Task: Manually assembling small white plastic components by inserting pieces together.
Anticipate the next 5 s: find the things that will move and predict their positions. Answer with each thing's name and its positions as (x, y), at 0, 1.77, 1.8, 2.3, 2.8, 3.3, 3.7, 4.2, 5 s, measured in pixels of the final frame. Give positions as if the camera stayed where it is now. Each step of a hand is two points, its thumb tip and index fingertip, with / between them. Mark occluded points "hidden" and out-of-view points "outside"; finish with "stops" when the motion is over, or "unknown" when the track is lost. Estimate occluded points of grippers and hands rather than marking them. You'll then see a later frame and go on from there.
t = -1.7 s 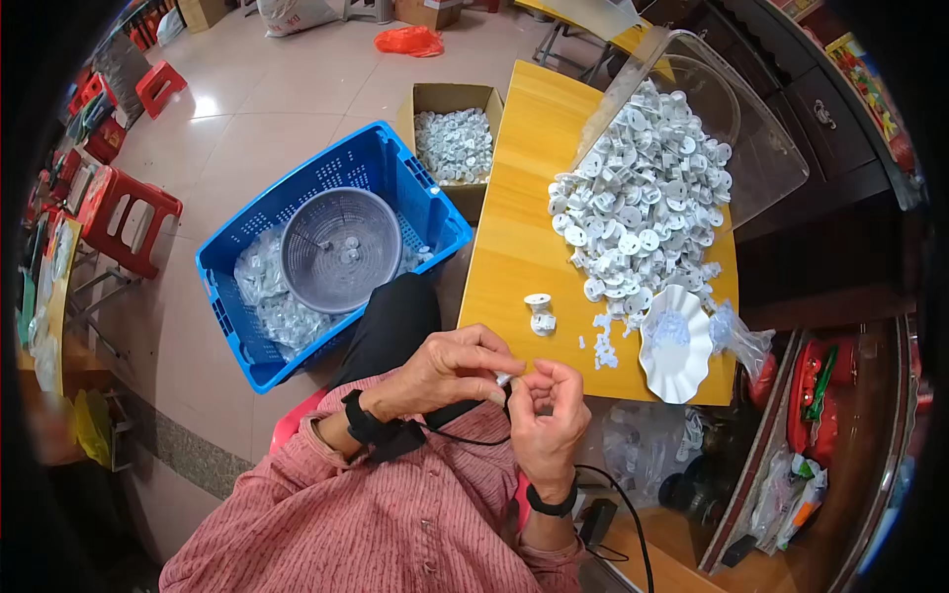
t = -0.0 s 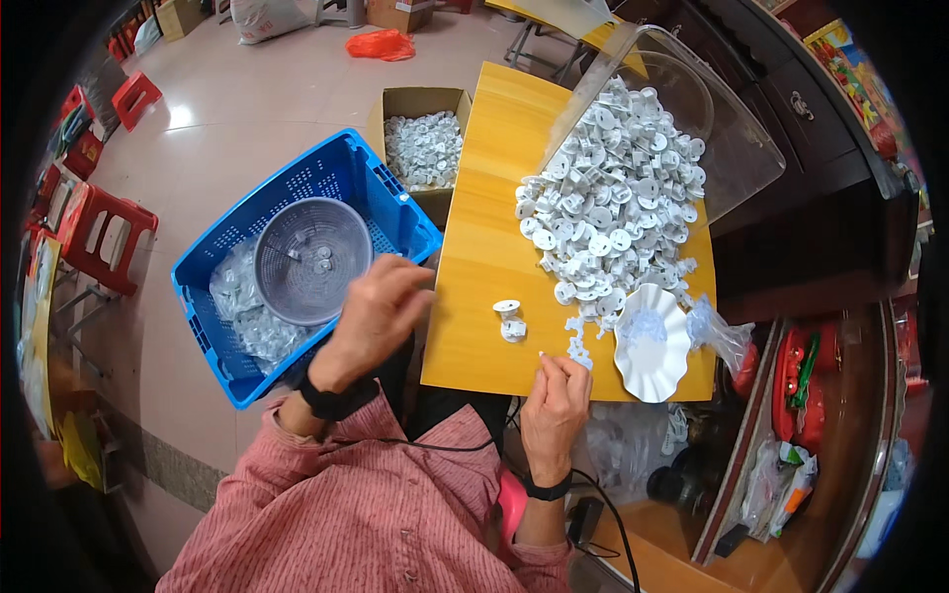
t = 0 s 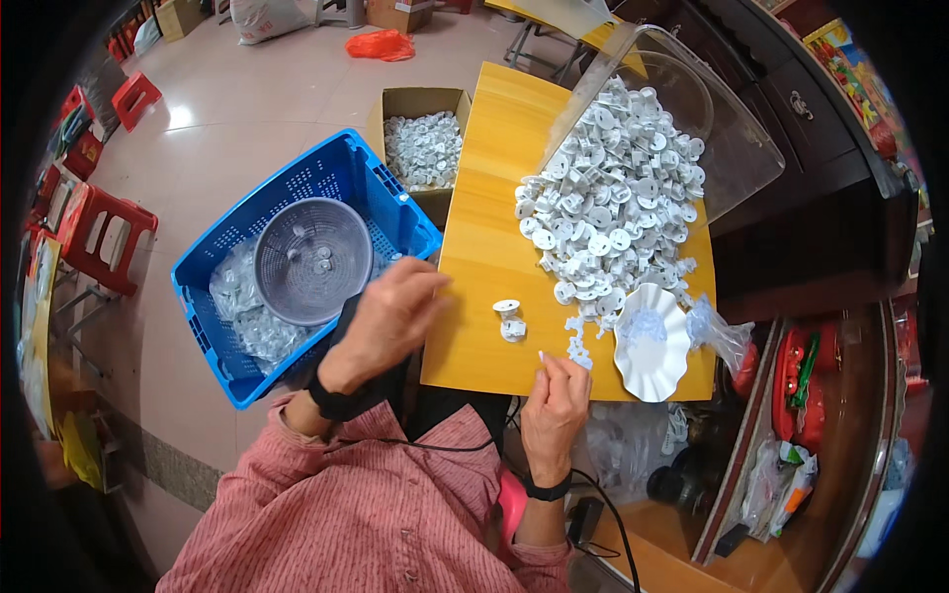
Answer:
white plastic disc part: (507, 307) (475, 352) (475, 352) (472, 353) (473, 353) (468, 358) stops
small white plastic pin: (541, 354) (487, 371) (486, 372) (477, 365) (478, 364) (476, 364) hidden hidden hidden
left hand: (439, 304)/(444, 282) (453, 341)/(480, 331) (454, 341)/(480, 331) (456, 339)/(480, 334) (459, 345)/(479, 334) (452, 346)/(478, 337) (451, 346)/(476, 340) (457, 352)/(476, 343) (457, 352)/(473, 341)
right hand: (543, 375)/(549, 355) (492, 377)/(501, 375) (489, 378)/(499, 375) (482, 372)/(491, 369) (482, 369)/(491, 368) (482, 368)/(493, 368) (478, 368)/(489, 368) (477, 369)/(487, 369) (471, 373)/(483, 371)

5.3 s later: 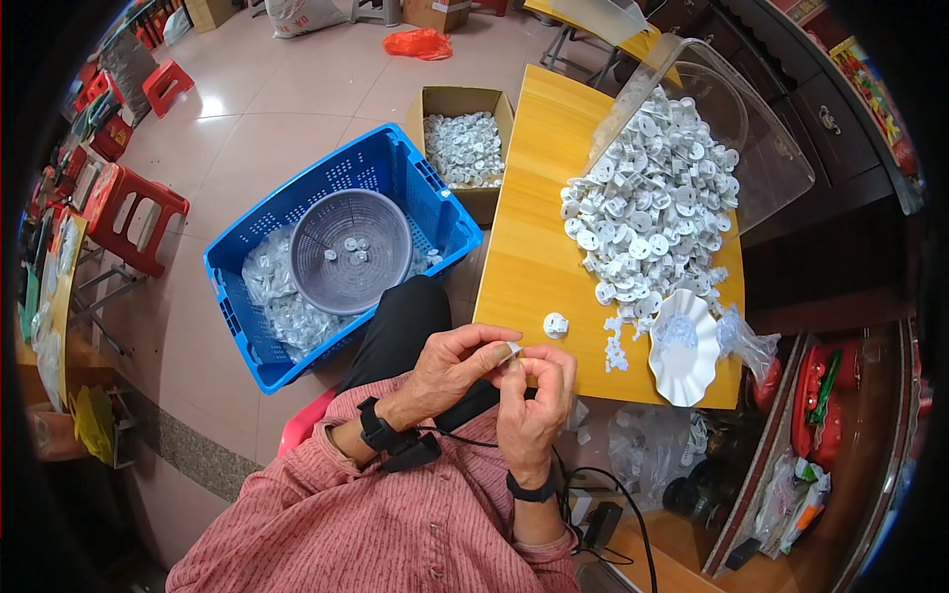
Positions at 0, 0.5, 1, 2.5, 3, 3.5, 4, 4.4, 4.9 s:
white plastic disc part: (509, 353) (508, 352) (509, 355) (502, 350) (501, 348) (465, 313) hidden hidden hidden
left hand: (503, 347)/(516, 337) (499, 345)/(513, 336) (502, 350)/(516, 339) (494, 343)/(510, 334) (490, 340)/(508, 332) (453, 305)/(469, 298) (352, 262)/(349, 260) (416, 262)/(414, 253) (540, 346)/(564, 323)
right hand: (515, 366)/(524, 366) (517, 363)/(526, 365) (517, 366)/(525, 367) (511, 363)/(515, 364) (512, 360)/(515, 360) (520, 353)/(524, 355) (598, 353)/(601, 331) (596, 365)/(597, 356) (585, 375)/(587, 358)

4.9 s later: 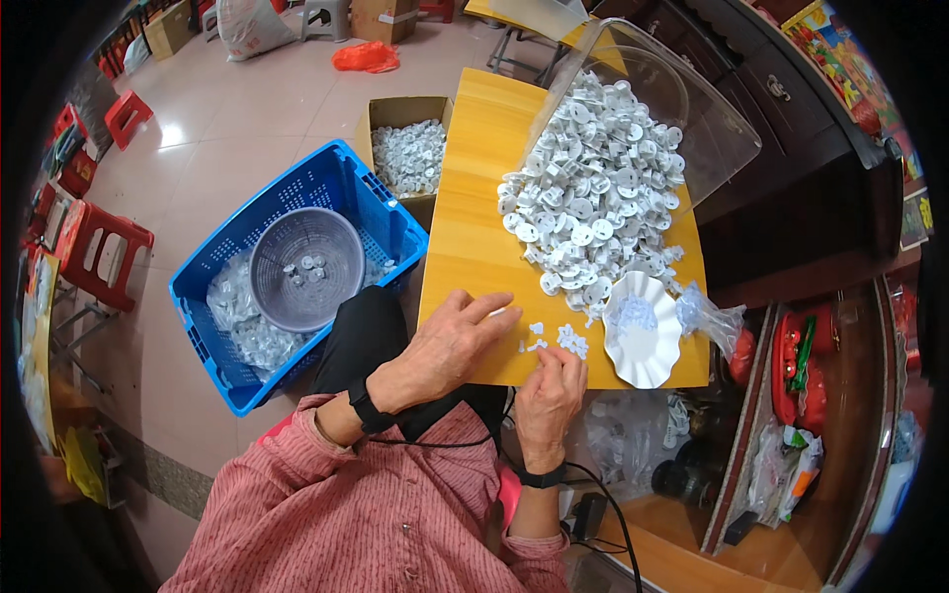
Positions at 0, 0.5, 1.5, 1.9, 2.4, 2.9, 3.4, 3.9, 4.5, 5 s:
white plastic disc part: (498, 316) (482, 327) (467, 352) (462, 347) (462, 347) (459, 349) (460, 350) (459, 352) (456, 357) (452, 354)
small white plastic pin: hidden (520, 348) (502, 366) (496, 354) (505, 353) (470, 351) (469, 351) (469, 354) hidden hidden
left hand: (489, 342)/(511, 317) (476, 337)/(487, 319) (450, 346)/(469, 333) (447, 342)/(464, 329) (446, 341)/(465, 329) (443, 346)/(462, 330) (446, 348)/(463, 331) (447, 350)/(464, 334) (449, 360)/(463, 345) (445, 355)/(458, 344)
right hand: (541, 368)/(541, 350) (515, 373)/(522, 353) (505, 372)/(508, 376) (508, 361)/(511, 355) (512, 358)/(513, 355) (473, 354)/(477, 356) (474, 355)/(480, 358) (472, 358)/(477, 360) (467, 359)/(472, 361) (465, 357)/(466, 359)

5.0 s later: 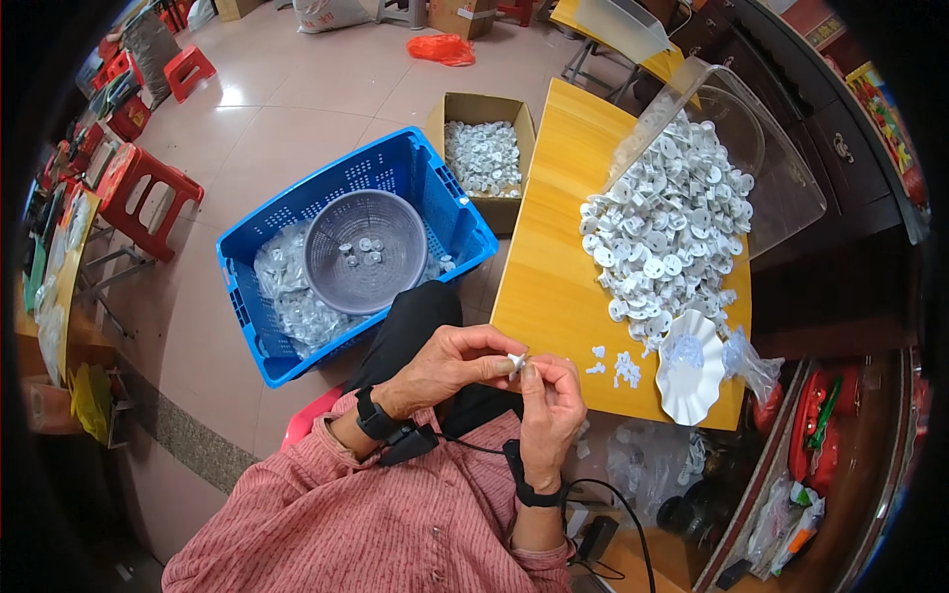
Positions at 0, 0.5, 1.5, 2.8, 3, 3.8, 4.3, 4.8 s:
small white plastic pin: (563, 359) (563, 359) (561, 367) (567, 388) (565, 384) (560, 379) (554, 379) hidden
left hand: (510, 363)/(523, 354) (374, 262)/(373, 254) (576, 288)/(593, 274) (587, 311)/(590, 305) (575, 316)/(578, 310) (533, 380)/(546, 345) (531, 386)/(548, 357) (532, 393)/(547, 363)
right hand: (528, 368)/(527, 370) (576, 386)/(578, 386) (550, 390)/(563, 366) (563, 397)/(566, 389) (564, 396)/(565, 385) (560, 385)/(568, 378) (552, 382)/(564, 374) (548, 383)/(560, 378)

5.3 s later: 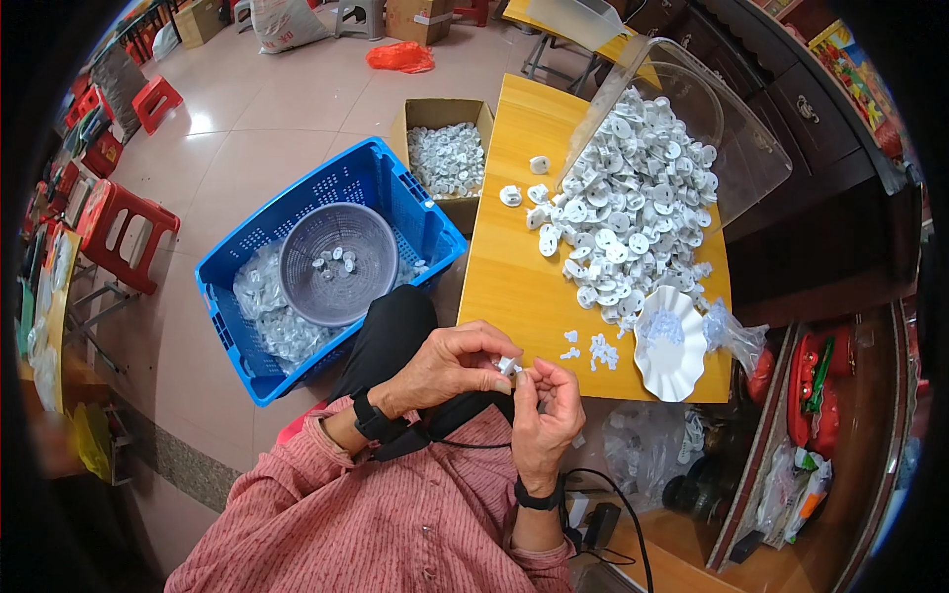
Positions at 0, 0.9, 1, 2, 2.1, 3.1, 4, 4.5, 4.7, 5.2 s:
white plastic disc part: (507, 366) (450, 307) (435, 294) hidden hidden hidden hidden hidden hidden hidden
white plastic disc part: (510, 196) (510, 196) (510, 196) (511, 203) (511, 206) (495, 322) (502, 342) (500, 350) stops
small white plastic pin: hidden hidden hidden (563, 354) (563, 354) (545, 376) (549, 370) (511, 358) stops
left hand: (506, 390)/(517, 357) (451, 324)/(456, 298) (440, 310)/(442, 285) (502, 216)/(515, 205) (499, 218)/(511, 209) (488, 331)/(494, 307) (488, 334)/(501, 322) (480, 342)/(502, 332) (483, 344)/(503, 332) (490, 352)/(504, 338)
right hand: (523, 375)/(536, 365) (517, 367)/(530, 366) (518, 368)/(531, 367) (566, 384)/(570, 366) (565, 384)/(569, 364) (543, 395)/(543, 377) (558, 374)/(557, 368) (516, 364)/(531, 351) stops

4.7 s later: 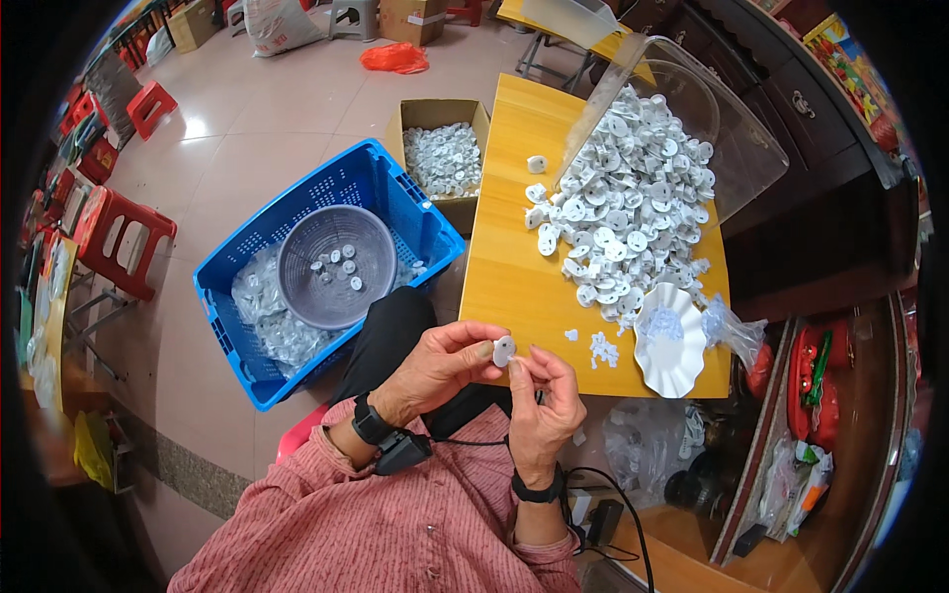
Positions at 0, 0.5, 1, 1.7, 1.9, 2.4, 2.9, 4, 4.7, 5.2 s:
white plastic disc part: (503, 351) (504, 353) (499, 353) (498, 356) (479, 335) hidden hidden hidden hidden hidden
white plastic disc part: hidden hidden hidden (547, 232) (547, 232) (547, 232) (547, 232) (534, 237) (536, 251) (551, 254)
small white plastic pin: hidden hidden hidden hidden hidden (549, 368) (549, 368) (551, 368) (573, 363) (568, 368)
left hand: (484, 344)/(503, 332) (490, 352)/(504, 338) (486, 349)/(500, 337) (487, 352)/(499, 342) (470, 332)/(482, 320) (353, 274)/(346, 272) (503, 229)/(505, 215) (522, 236)/(525, 218) (529, 250)/(532, 237) (534, 270)/(553, 253)
right hand: (516, 364)/(534, 350) (514, 364)/(530, 352) (515, 364)/(525, 357) (509, 363)/(518, 361) (545, 370)/(552, 368) (551, 388)/(553, 376) (558, 373)/(564, 371) (557, 377)/(562, 369) (575, 364)/(578, 366) (580, 368)/(571, 370)

